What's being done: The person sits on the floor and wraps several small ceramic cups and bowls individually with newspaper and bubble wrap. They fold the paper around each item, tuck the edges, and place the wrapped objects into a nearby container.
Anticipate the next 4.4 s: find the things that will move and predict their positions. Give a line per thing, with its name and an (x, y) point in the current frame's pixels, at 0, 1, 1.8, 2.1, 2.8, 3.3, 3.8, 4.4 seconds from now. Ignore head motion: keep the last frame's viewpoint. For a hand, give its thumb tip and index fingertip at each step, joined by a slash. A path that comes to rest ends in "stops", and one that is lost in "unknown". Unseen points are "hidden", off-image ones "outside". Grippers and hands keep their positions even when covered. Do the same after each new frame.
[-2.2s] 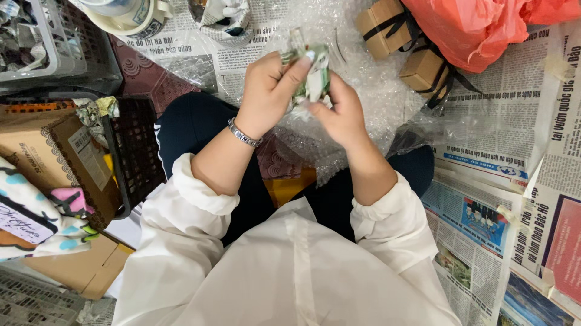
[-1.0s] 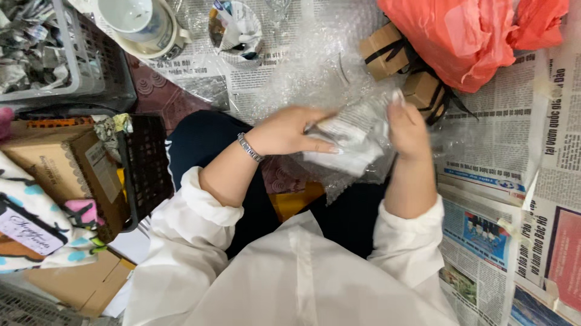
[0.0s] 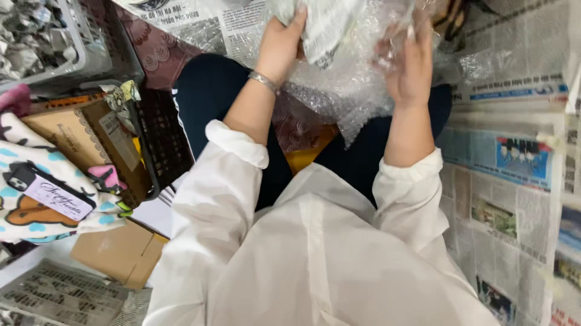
newspaper piece with green print: (325, 27) (320, 37) (316, 40) (325, 46) (334, 45) (333, 48) (335, 55) (331, 45)
small clear glass: (390, 50) (349, 43) (346, 25) (340, 45) (341, 45) (340, 44) hidden hidden
left hand: (300, 10)/(304, 12) (300, 24)/(292, 15) (317, 95)/(328, 60) (312, 86)/(327, 63) (327, 86)/(332, 45) (324, 73)/(332, 41) (323, 58)/(324, 49) (320, 60)/(320, 37)
right hand: (407, 34)/(410, 7) (342, 67)/(348, 35) (348, 54)/(355, 28) (335, 61)/(339, 32) (350, 61)/(348, 39) (352, 62)/(351, 36) (352, 58)/(354, 47) (345, 62)/(345, 40)

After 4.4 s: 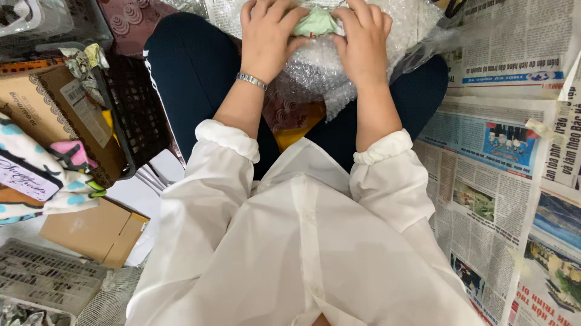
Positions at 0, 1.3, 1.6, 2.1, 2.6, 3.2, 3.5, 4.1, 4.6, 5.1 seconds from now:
newspaper piece with green print: (317, 21) outside outside outside outside outside outside (281, 7) (288, 24) (286, 30)
left hand: (305, 38)/(305, 11) (283, 7)/outside outside outside outside (292, 18)/outside (299, 35)/outside (303, 7)/outside (307, 21)/(298, 8) (304, 38)/(302, 20)

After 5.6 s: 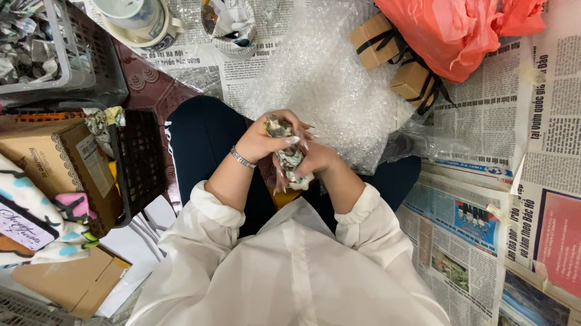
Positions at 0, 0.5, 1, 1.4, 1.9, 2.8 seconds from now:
newspaper piece with green print: (287, 152) (296, 112) (287, 120) (289, 129) (285, 149) (290, 120)
left hand: (295, 141)/(298, 133) (290, 105)/(282, 75) (298, 116)/(295, 104) (298, 116)/(299, 115) (294, 140)/(292, 141) (301, 119)/(296, 99)
right hand: (295, 177)/(281, 166) (286, 131)/(291, 113) (287, 134)/(295, 115) (281, 154)/(284, 136) (287, 181)/(284, 169) (289, 131)/(293, 115)

